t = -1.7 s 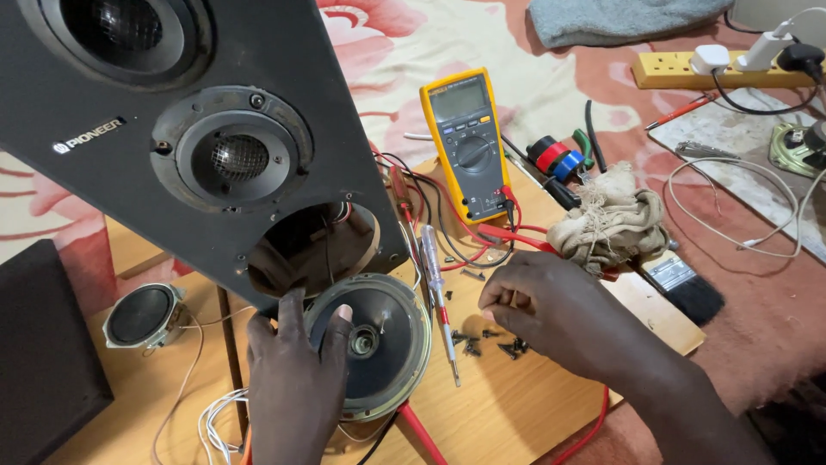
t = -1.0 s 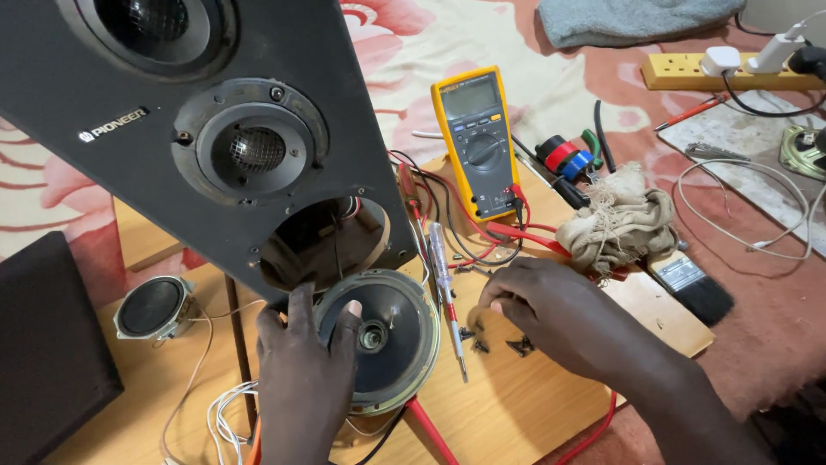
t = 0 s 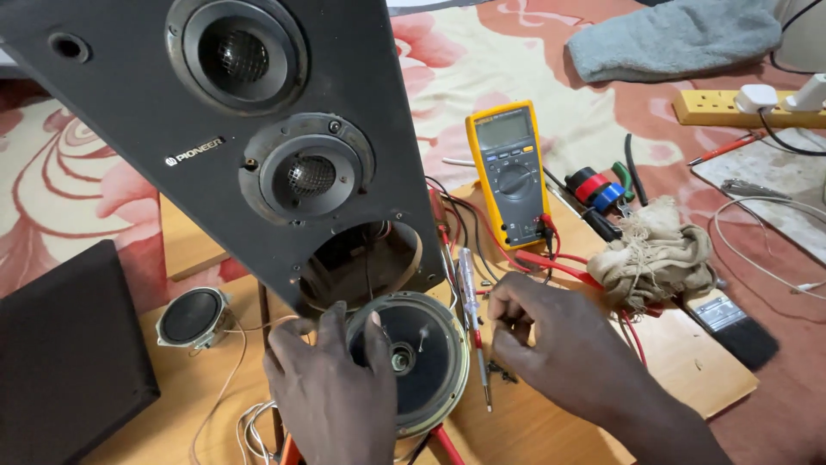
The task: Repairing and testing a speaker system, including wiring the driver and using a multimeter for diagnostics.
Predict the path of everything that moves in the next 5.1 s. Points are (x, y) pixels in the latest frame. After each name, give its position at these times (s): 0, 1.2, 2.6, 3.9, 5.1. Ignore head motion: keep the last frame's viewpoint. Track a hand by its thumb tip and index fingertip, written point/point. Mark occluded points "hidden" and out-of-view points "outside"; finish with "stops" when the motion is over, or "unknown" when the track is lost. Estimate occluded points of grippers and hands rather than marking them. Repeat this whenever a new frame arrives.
left hand: (371, 321)/(340, 306) (374, 247)/(366, 245) (389, 322)/(361, 281) (260, 289)/(365, 270) (363, 297)/(374, 285)
right hand: (499, 339)/(498, 329) (450, 307)/(444, 303) (417, 283)/(419, 276) (383, 278)/(383, 275) (382, 279)/(384, 277)

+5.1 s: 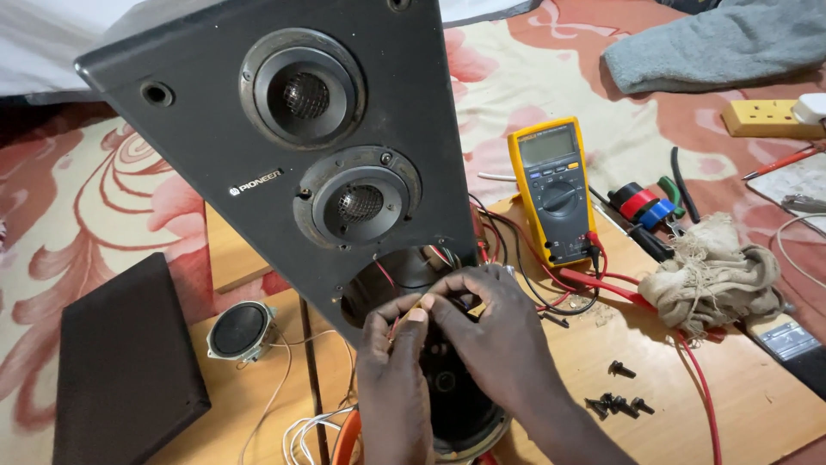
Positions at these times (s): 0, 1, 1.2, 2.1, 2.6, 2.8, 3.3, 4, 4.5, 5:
left hand: (414, 318)/(424, 304) (429, 340)/(417, 299) (424, 339)/(417, 299) (411, 276)/(407, 264) (408, 298)/(399, 285) (420, 270)/(410, 276) (416, 268)/(408, 273) (399, 292)/(398, 293) (400, 306)/(401, 305) (395, 307)/(398, 304)
right hand: (433, 300)/(433, 297) (459, 321)/(436, 291) (448, 318)/(437, 290) (481, 301)/(468, 286) (480, 297)/(468, 288) (476, 298)/(465, 290) (480, 294)/(469, 287) (490, 284)/(481, 275) (525, 290)/(525, 285) (506, 289)/(502, 280)

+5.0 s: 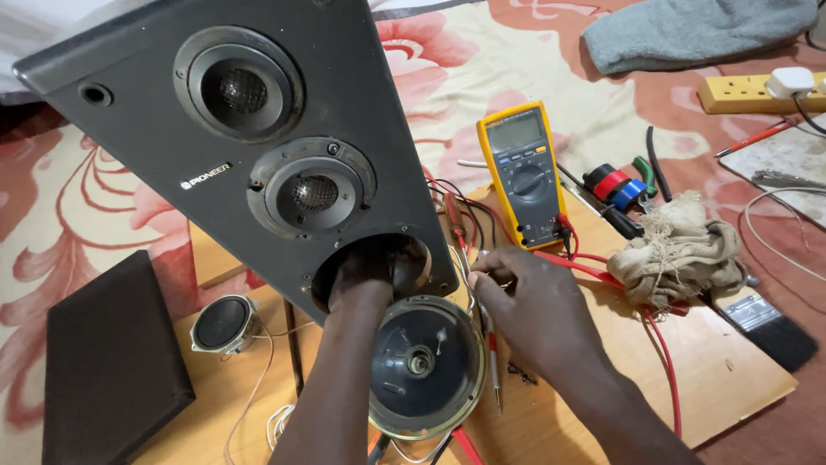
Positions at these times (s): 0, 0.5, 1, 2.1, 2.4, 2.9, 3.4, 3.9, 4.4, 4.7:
left hand: (380, 299)/(384, 296) (379, 300)/(385, 296) (379, 283)/(391, 277) (311, 355)/(314, 350) (215, 378)/(229, 383) (316, 368)/(326, 372) (325, 367)/(331, 371) (331, 364)/(336, 367) (330, 358)/(338, 362) (325, 356)/(335, 360)
right hand: (474, 279)/(472, 271) (530, 255)/(525, 251) (554, 237)/(557, 242) (525, 252)/(525, 260) (507, 266)/(516, 271) (544, 243)/(544, 245) (704, 184)/(644, 202) (570, 219)/(562, 225) (462, 251)/(479, 247) (461, 244)/(475, 230)

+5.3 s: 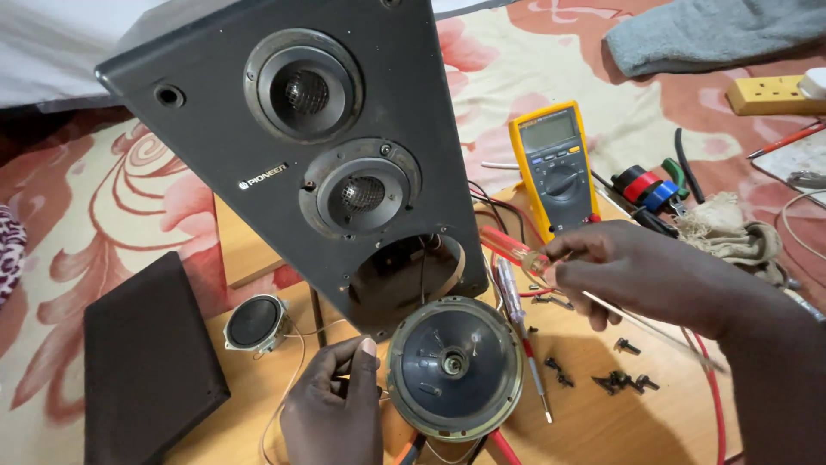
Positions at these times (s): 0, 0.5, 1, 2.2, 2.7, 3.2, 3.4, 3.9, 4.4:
red-handled screwdriver: (568, 284) (466, 325) (427, 308) hidden hidden hidden hidden hidden hidden
left hand: (365, 347)/(371, 347) (404, 337)/(412, 354) (448, 342)/(466, 345) (414, 282)/(413, 294) (396, 261)/(399, 266) (401, 250)/(404, 252) (402, 252)/(405, 254) (408, 262)/(410, 262) (414, 264)/(414, 263)
right hand: (558, 281)/(537, 288) (447, 308)/(439, 314) (417, 265)/(407, 271) (460, 276)/(446, 278) (452, 285)/(442, 284) stops

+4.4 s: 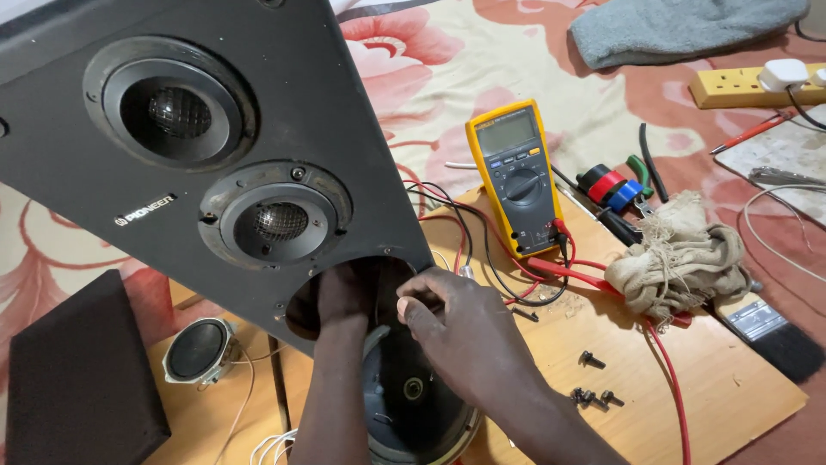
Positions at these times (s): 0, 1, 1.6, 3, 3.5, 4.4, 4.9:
right hand: (405, 304)/(397, 302) (403, 306)/(396, 304) (404, 306)/(397, 305) (407, 302)/(400, 310) (406, 298)/(399, 296) (409, 293)/(400, 288) (354, 256)/(368, 265)

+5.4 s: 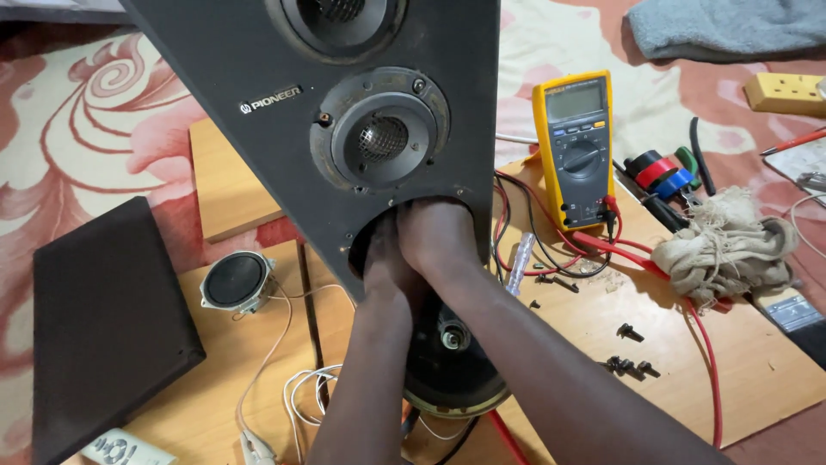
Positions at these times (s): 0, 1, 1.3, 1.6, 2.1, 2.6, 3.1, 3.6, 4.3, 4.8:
left hand: (434, 235)/(421, 214) (430, 312)/(424, 288) (453, 287)/(449, 262) (448, 294)/(453, 276) (463, 294)/(455, 291) (452, 299)/(453, 282) (471, 299)/(458, 284) (457, 299)/(452, 291) (459, 296)/(439, 280) (451, 299)/(451, 306)
right hand: (409, 219)/(411, 214) (417, 213)/(418, 213) (406, 214)/(414, 213) (404, 210)/(411, 214) (406, 210)/(410, 210) (402, 211)/(404, 207) (402, 209)/(405, 213) (420, 213)/(421, 213) (396, 197)/(391, 201) (392, 202)/(392, 209)

